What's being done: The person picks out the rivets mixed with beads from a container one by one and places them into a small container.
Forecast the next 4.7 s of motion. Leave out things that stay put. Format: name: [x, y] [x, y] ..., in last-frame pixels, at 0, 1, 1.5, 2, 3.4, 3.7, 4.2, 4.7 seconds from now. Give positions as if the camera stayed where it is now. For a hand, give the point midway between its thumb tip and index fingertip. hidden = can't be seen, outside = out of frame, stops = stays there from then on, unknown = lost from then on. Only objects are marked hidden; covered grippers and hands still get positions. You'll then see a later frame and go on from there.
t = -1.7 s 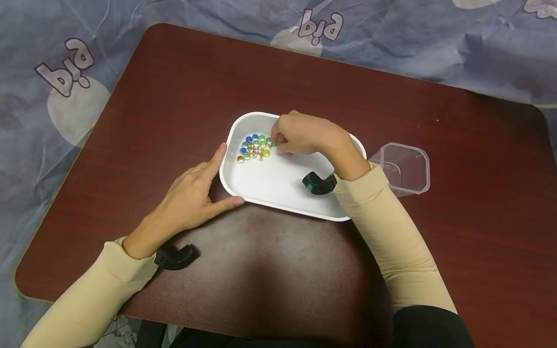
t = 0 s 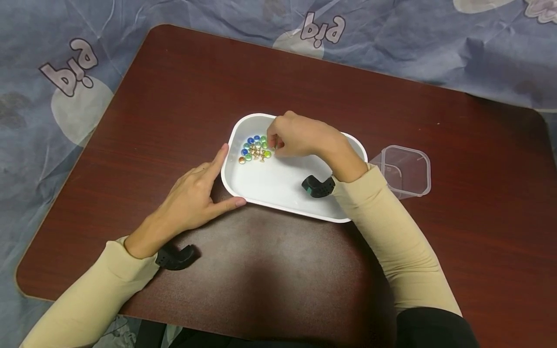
small gold rivet: hidden [279, 142] [290, 146] [304, 146] [348, 144] [362, 140] [389, 137] [422, 134]
right hand: [284, 149] [288, 141] [301, 147] [315, 144] [358, 146] [371, 145] [398, 141] [428, 139]

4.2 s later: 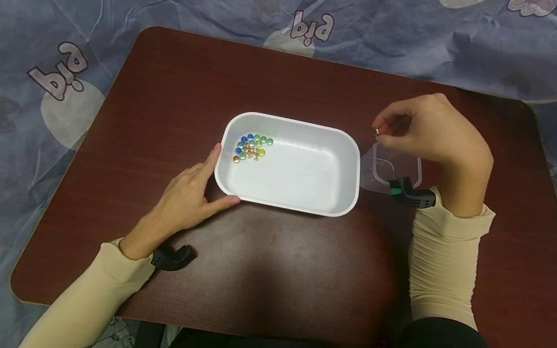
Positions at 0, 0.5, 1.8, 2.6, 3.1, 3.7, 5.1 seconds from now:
small gold rivet: [377, 131] [409, 128] [431, 131] hidden hidden hidden hidden
right hand: [387, 136] [415, 133] [438, 138] [421, 139] [399, 136] [379, 133] [306, 112]

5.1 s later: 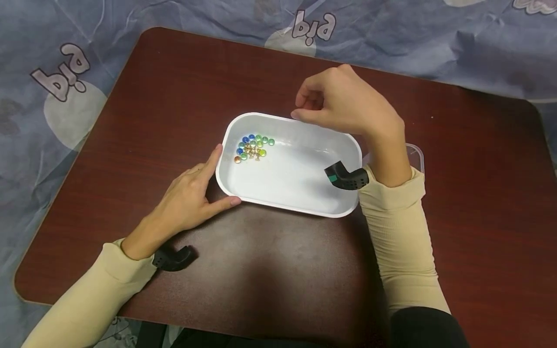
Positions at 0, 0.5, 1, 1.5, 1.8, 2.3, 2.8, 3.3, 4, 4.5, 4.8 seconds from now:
small gold rivet: [258, 159] [258, 159] [258, 159] [258, 159] [258, 159] [259, 158] [260, 159] [259, 156] [266, 143] [279, 143] [289, 146]
right hand: [307, 113] [273, 123] [267, 144] [267, 156] [267, 158] [267, 160] [267, 162] [269, 156] [274, 143] [290, 145] [299, 146]

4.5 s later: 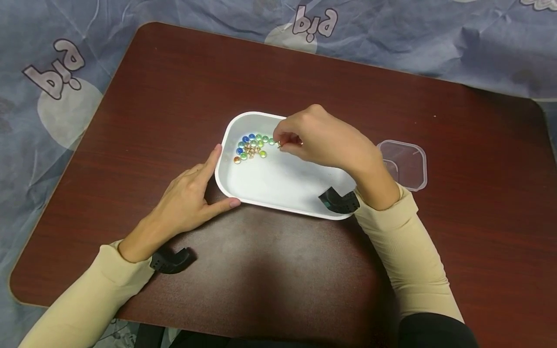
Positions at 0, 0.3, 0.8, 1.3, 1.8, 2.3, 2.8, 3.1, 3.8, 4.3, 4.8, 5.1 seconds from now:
small gold rivet: [278, 144] [289, 147] [305, 148] [325, 144] [340, 141] [363, 137] [390, 134] [405, 132] [438, 132] [384, 162] stops
right hand: [290, 145] [299, 146] [317, 149] [338, 145] [353, 143] [375, 142] [398, 141] [413, 138] [445, 136] [445, 137] [438, 135] [432, 135]

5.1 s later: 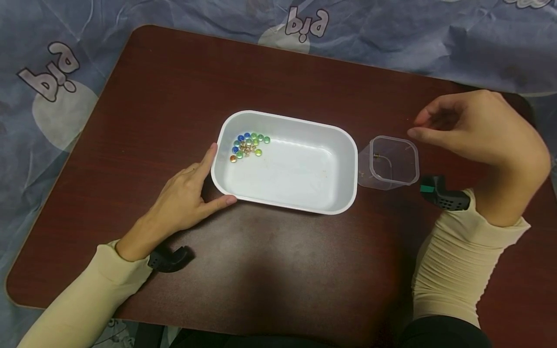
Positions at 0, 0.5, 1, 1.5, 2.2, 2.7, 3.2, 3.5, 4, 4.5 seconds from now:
right hand: [422, 129] [405, 129] [367, 129] [343, 128] [325, 127] [316, 124] [306, 118] [295, 112] [268, 113] [261, 137]

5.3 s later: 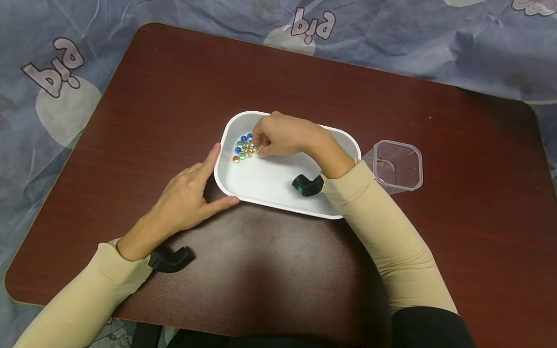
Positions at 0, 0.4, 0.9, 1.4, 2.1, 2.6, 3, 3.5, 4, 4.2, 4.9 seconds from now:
small gold rivet: [257, 149] [257, 149] [254, 150] [253, 149] [256, 142] [261, 135] [269, 137] [284, 142] [304, 141] [313, 140] [337, 142]
right hand: [265, 152] [264, 154] [265, 153] [263, 152] [266, 144] [272, 137] [282, 139] [296, 146] [318, 145] [326, 145] [349, 147]

